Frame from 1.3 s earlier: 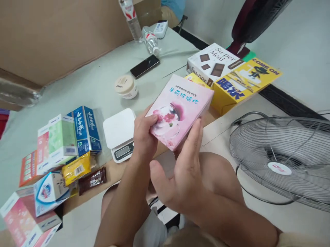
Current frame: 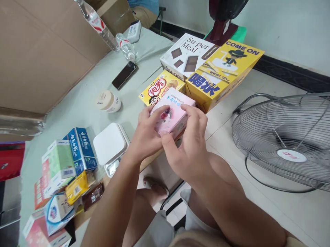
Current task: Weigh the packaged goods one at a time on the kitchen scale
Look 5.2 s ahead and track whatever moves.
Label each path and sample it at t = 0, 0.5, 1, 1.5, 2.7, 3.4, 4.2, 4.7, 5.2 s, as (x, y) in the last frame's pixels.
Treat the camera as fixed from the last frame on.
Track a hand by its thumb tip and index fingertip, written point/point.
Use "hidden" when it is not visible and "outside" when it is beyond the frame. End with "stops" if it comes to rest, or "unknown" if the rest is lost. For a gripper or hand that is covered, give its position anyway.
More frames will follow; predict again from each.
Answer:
large pink glass-cup box: (172, 113) (148, 126) (145, 138) (134, 137) (170, 112) (172, 110) (177, 111) (199, 106) (199, 106)
left hand: (177, 134)/(168, 108) (145, 156)/(129, 124) (134, 168)/(130, 132) (114, 160)/(115, 128) (164, 126)/(152, 104) (151, 89)/(155, 87) (157, 97)/(158, 92) (105, 173)/(101, 188) outside
right hand: (167, 133)/(180, 106) (155, 136)/(166, 111) (141, 154)/(151, 122) (166, 124)/(155, 111) (172, 120)/(178, 103) (160, 138)/(167, 109) (173, 136)/(171, 107) (123, 183)/(148, 198) (96, 218)/(109, 225)

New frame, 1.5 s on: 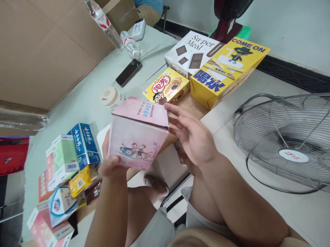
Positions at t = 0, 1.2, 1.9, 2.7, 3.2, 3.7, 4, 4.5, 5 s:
large pink glass-cup box: (138, 133) (173, 109) (175, 108) (180, 108) (202, 105) stops
pink toothpaste box: (46, 228) (46, 228) (46, 228) (46, 228) (46, 228) (46, 228) (63, 228) (60, 231) (30, 202)
left hand: (120, 153)/(121, 122) (168, 121)/(158, 100) (156, 86)/(159, 85) (161, 94)/(162, 90) (113, 163)/(107, 179) outside (28, 235)/(25, 233) (36, 231)/(42, 223) outside
right hand: (172, 118)/(160, 106) (178, 114)/(183, 100) (164, 134)/(172, 105) (177, 131)/(176, 103) (130, 174)/(154, 188) (100, 210)/(113, 217) outside (76, 246)/outside (72, 225)/(37, 237)

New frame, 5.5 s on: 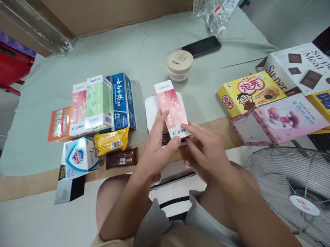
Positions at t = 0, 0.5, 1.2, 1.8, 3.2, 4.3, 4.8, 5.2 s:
pink toothpaste box: (172, 110) (174, 107) (222, 112) (228, 112) (228, 120) stops
green toothpaste box: (98, 103) (98, 103) (98, 103) (98, 103) (87, 103) (170, 108) (157, 109) (193, 110)
left hand: (179, 136)/(169, 110) (188, 131)/(180, 113) (227, 132)/(224, 119) (234, 133)/(229, 124) (75, 134)/(97, 122) (157, 125)/(150, 112) (160, 129)/(152, 113) (209, 162)/(199, 126)
right hand: (190, 137)/(179, 126) (179, 138)/(180, 117) (224, 147)/(227, 123) (226, 151)/(221, 131) (104, 149)/(93, 129) (183, 120)/(185, 110) (161, 131)/(163, 109) (189, 143)/(190, 121)

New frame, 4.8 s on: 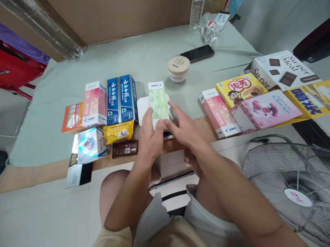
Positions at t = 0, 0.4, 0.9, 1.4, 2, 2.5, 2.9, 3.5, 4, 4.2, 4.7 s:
green toothpaste box: (159, 103) (190, 104) (200, 108) (204, 116) stops
yellow snack packet: (119, 132) (119, 132) (119, 132) (119, 132) (119, 132) (116, 135) (144, 117) (149, 113) (172, 103) (180, 105) (181, 115)
left hand: (162, 117)/(154, 107) (201, 139)/(194, 116) (205, 129)/(210, 117) (187, 125)/(192, 113) (70, 145)/(98, 134) (84, 139)/(112, 127) (70, 138)/(110, 128) (137, 119)/(147, 113) (143, 120)/(152, 112) (144, 119)/(153, 112) (139, 122)/(145, 118)
right hand: (162, 121)/(163, 104) (187, 132)/(188, 113) (193, 135)/(189, 117) (187, 133)/(180, 115) (126, 148)/(120, 134) (124, 140)/(119, 131) (148, 126)/(143, 115) (151, 123)/(149, 113) (172, 115)/(167, 104) (179, 114)/(175, 106) (154, 123)/(147, 119)

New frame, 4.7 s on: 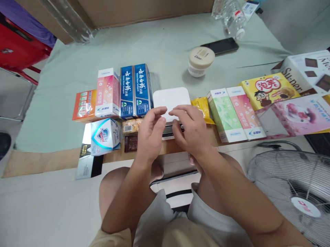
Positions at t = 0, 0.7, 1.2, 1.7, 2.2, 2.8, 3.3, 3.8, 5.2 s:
clear-wrapped pastry packet: (133, 126) (134, 129) (133, 121) (171, 105) (171, 107) (205, 99) stops
dark brown snack bar: (131, 143) (131, 143) (131, 143) (131, 143) (131, 143) (131, 143) (131, 143) (136, 147) (229, 108)
left hand: (163, 115)/(168, 111) (136, 133)/(135, 122) (142, 157)/(145, 128) (172, 142)/(172, 121) (173, 138)/(172, 120) (176, 137)/(173, 121) (159, 134)/(159, 124) (123, 159)/(134, 149) (168, 142)/(167, 131)
right hand: (176, 118)/(167, 113) (145, 129)/(140, 129) (151, 122)/(147, 123) (179, 110)/(176, 110) (172, 118)/(172, 100) (203, 110)/(202, 102) (178, 123)/(173, 116) (145, 146)/(141, 139) (228, 120)/(232, 110)

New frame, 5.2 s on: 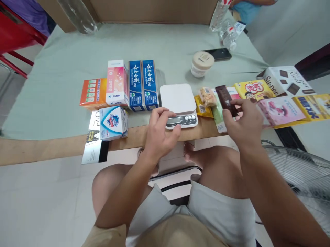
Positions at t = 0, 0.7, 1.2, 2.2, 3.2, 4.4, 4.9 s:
dark brown snack bar: (226, 101) (209, 132) (206, 124) (209, 125) stops
blue toothpaste box: (150, 84) (150, 84) (150, 84) (150, 84) (149, 77) (178, 90) (173, 91)
left hand: (178, 125)/(176, 117) (185, 127)/(185, 122) (186, 127)/(185, 123) (160, 110)/(152, 98) (160, 107)/(154, 95) (178, 103)/(175, 96) (173, 73)/(172, 91)
right hand: (226, 110)/(228, 103) (208, 139)/(209, 136) (208, 138)/(203, 126) (159, 111)/(151, 98) (155, 98)/(146, 96) (197, 104)/(195, 102) (173, 97)/(177, 88)

